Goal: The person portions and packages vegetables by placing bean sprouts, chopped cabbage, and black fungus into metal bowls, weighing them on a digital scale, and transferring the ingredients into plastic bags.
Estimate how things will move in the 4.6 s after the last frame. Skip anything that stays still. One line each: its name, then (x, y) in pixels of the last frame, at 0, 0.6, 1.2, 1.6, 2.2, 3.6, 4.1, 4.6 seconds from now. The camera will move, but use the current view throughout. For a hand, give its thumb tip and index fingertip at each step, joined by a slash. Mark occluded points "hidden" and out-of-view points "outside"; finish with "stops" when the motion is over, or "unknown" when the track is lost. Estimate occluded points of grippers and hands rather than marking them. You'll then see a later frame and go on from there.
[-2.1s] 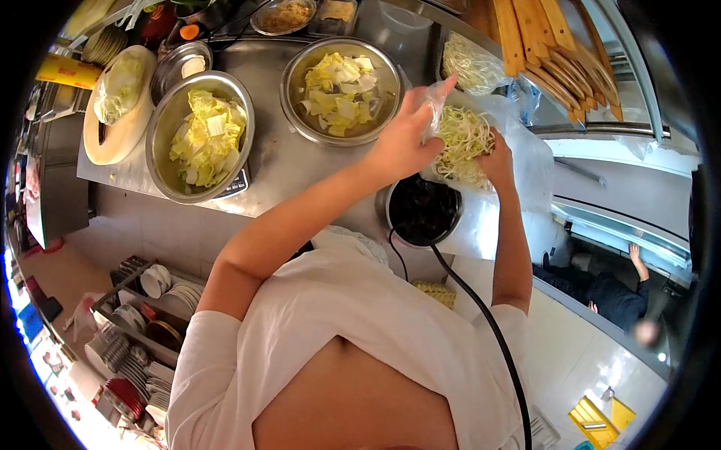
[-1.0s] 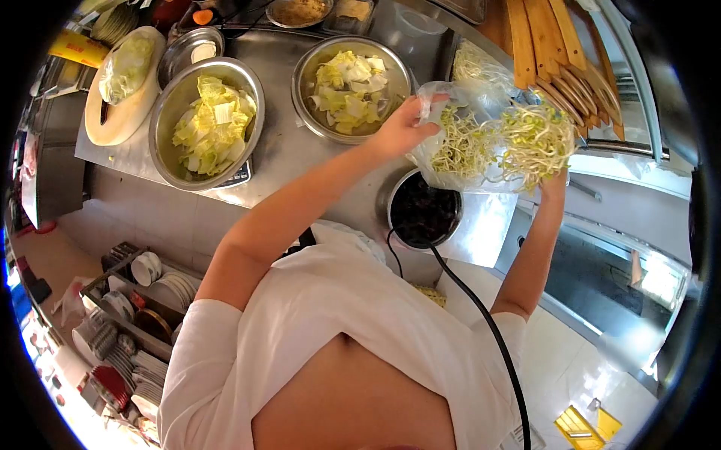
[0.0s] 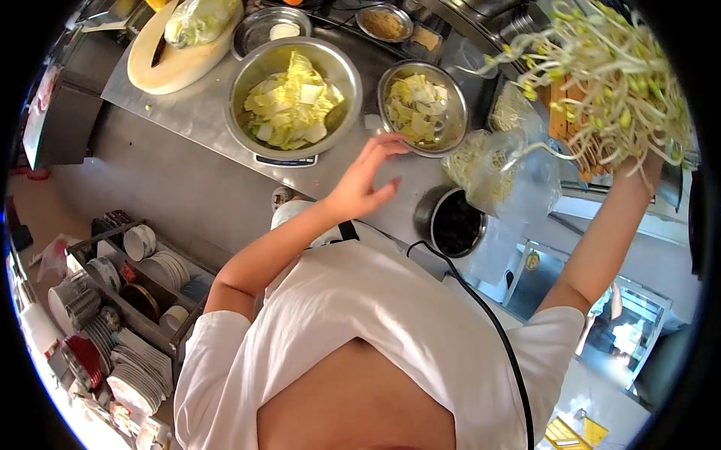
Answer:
large plastic bag of bean sprouts: (501, 171) (501, 171) (501, 171) (501, 171) (501, 171) (501, 171) (509, 184) (501, 173)
handful of bean sprouts: (603, 84) (283, 95) stops
left hand: (393, 182)/(408, 151) (221, 103)/(219, 87) (215, 108)/(213, 86) (216, 110)/(215, 96) (322, 99)/(341, 70) unknown
right hand: (602, 110)/(611, 91) (294, 102)/(297, 69) (444, 197)/(441, 189) (461, 229)/(466, 224) (451, 225)/(463, 219) unknown

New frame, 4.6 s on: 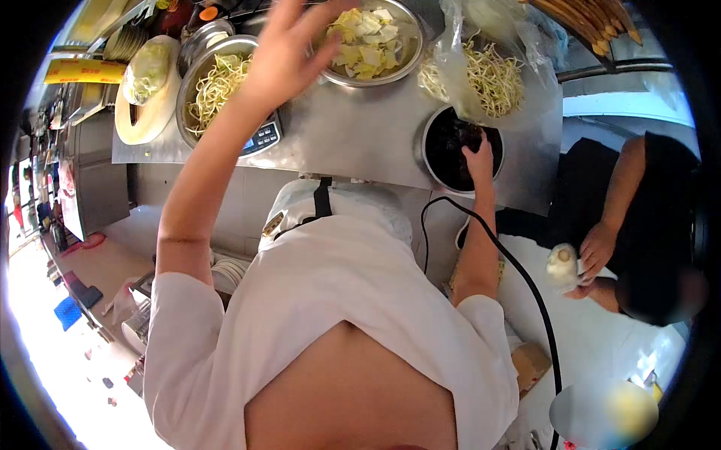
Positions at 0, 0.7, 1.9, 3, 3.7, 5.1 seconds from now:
handful of black fungus: (469, 136) (427, 119) (245, 97) stops
left hand: (330, 28)/outside (165, 155)/(157, 144) (155, 151)/(144, 144) (175, 185)/(165, 176) (214, 210)/(208, 205) (245, 240)/(239, 236)
right hand: (462, 146)/(481, 130) (406, 97)/(403, 87) (434, 149)/(442, 140) (253, 93)/(253, 71) (326, 117)/(326, 107) (228, 92)/(217, 75)

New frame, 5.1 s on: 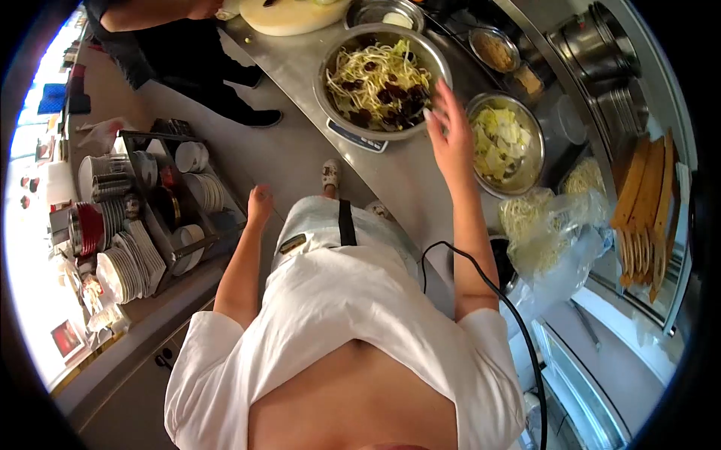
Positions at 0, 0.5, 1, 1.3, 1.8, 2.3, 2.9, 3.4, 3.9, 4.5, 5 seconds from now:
smaller steel bowl of chopped cabbage: (504, 144) (504, 144) (507, 149) (543, 166) (545, 171) (507, 147) (519, 142) stops
small clear plastic bag: (451, 139) (451, 139) (451, 139) (486, 156) (478, 180) (411, 213) (296, 168) (212, 185) (191, 164) (233, 158) (201, 189)
left hand: (269, 195)/(267, 187) (280, 189)/(280, 181) (384, 203)/(394, 196) (469, 173)/(472, 147) (461, 220)/(449, 212) (381, 202)/(389, 191) (291, 183)/(273, 173) (188, 166)/(181, 169) (160, 153)/(163, 170) (215, 201)/(200, 182) (131, 208)/(134, 204)
right hand: (433, 113)/(440, 91) (453, 177)/(444, 177) (492, 181)/(488, 184) (524, 217)/(520, 220) (531, 218)/(518, 209) (497, 181)/(484, 181) (319, 203)/(318, 185) (207, 167)/(212, 161) (209, 172)/(209, 157) (268, 130)/(263, 136) (296, 187)/(278, 146)

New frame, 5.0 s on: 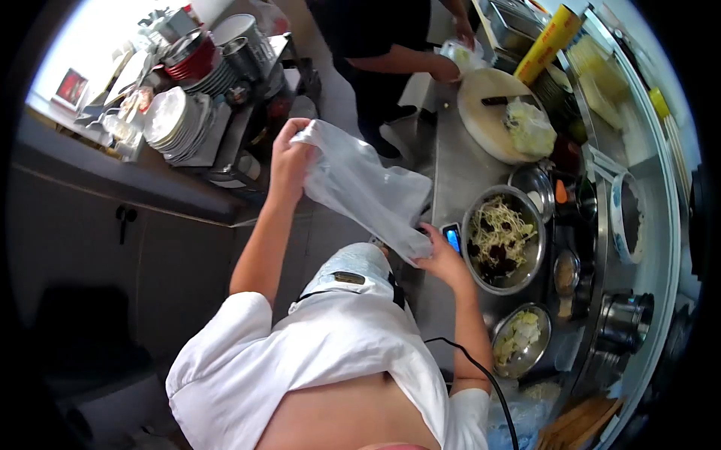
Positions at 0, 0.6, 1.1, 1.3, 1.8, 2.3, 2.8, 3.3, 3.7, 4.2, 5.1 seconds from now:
large steel mixing bowl: (504, 240) (504, 240) (504, 240) (504, 240) (493, 262) (480, 293) (484, 290) (476, 281) (493, 286) (511, 276) (517, 269)
small clear plastic bag: (363, 188) (423, 162) (483, 113) (493, 159) (502, 202) (503, 236) (517, 229) (505, 220) (514, 221) (517, 209) (516, 210)
left hand: (317, 136)/(320, 135) (412, 133)/(422, 102) (459, 125)/(466, 112) (463, 179)/(486, 169) (463, 210)/(473, 190) (455, 249)/(457, 244) (468, 225)/(465, 224) (459, 217)/(456, 210) (474, 220)/(468, 221) (484, 213)/(476, 217) (483, 216)/(482, 226)
right hand: (416, 259)/(431, 223) (459, 182)/(462, 179) (524, 152)/(526, 147) (535, 188)/(535, 189) (539, 248)/(540, 241) (535, 288)/(533, 288) (549, 289)/(545, 293) (540, 270)/(538, 269) (556, 268)/(552, 278) (567, 240)/(566, 253) (559, 230)/(560, 247)

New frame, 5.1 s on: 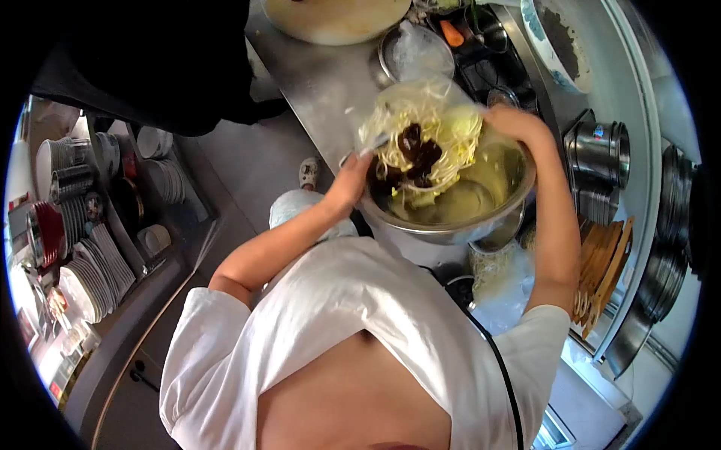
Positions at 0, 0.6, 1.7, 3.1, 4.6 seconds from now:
large steel mixing bowl: (447, 170) (443, 143) (414, 113) (416, 108) (417, 142)
small clear plastic bag: (408, 110) (381, 96) (355, 76) (334, 66) (325, 75)
left hand: (369, 152)/(377, 155) (358, 146)/(372, 149) (342, 137)/(360, 138) (331, 133)/(352, 141) (264, 80)/(273, 76)
right hand: (477, 107)/(488, 119) (460, 74)/(471, 76) (423, 46)/(433, 45) (431, 38)/(420, 31) (455, 163)/(481, 156)

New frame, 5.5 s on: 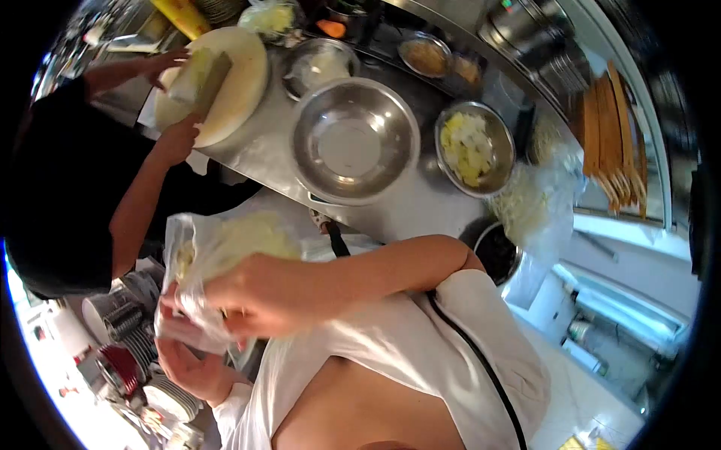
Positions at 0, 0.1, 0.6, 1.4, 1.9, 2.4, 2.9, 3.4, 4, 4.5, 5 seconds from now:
small clear plastic bag: (231, 259) (286, 278) (456, 277) (439, 233) (433, 233) (442, 236) (446, 234) (455, 247) (473, 320) (528, 312) (545, 259)
left hand: (193, 328)/(162, 298) (224, 347)/(185, 317) (426, 292)/(424, 259) (442, 242)/(434, 238) (439, 244)/(427, 235) (440, 273)/(436, 269) (448, 250)/(453, 228) (446, 251)/(448, 247) (460, 360)/(454, 348) (517, 295)/(520, 289) (450, 242)/(448, 237)
right hand: (233, 331)/(194, 312) (273, 361)/(257, 345) (436, 324)/(434, 299) (472, 225)/(465, 223) (470, 227)/(467, 230) (492, 196)/(476, 197) (464, 236)/(460, 221) (469, 256)/(475, 238) (459, 338)/(473, 319) (551, 317)/(544, 319) (548, 249)/(553, 246)

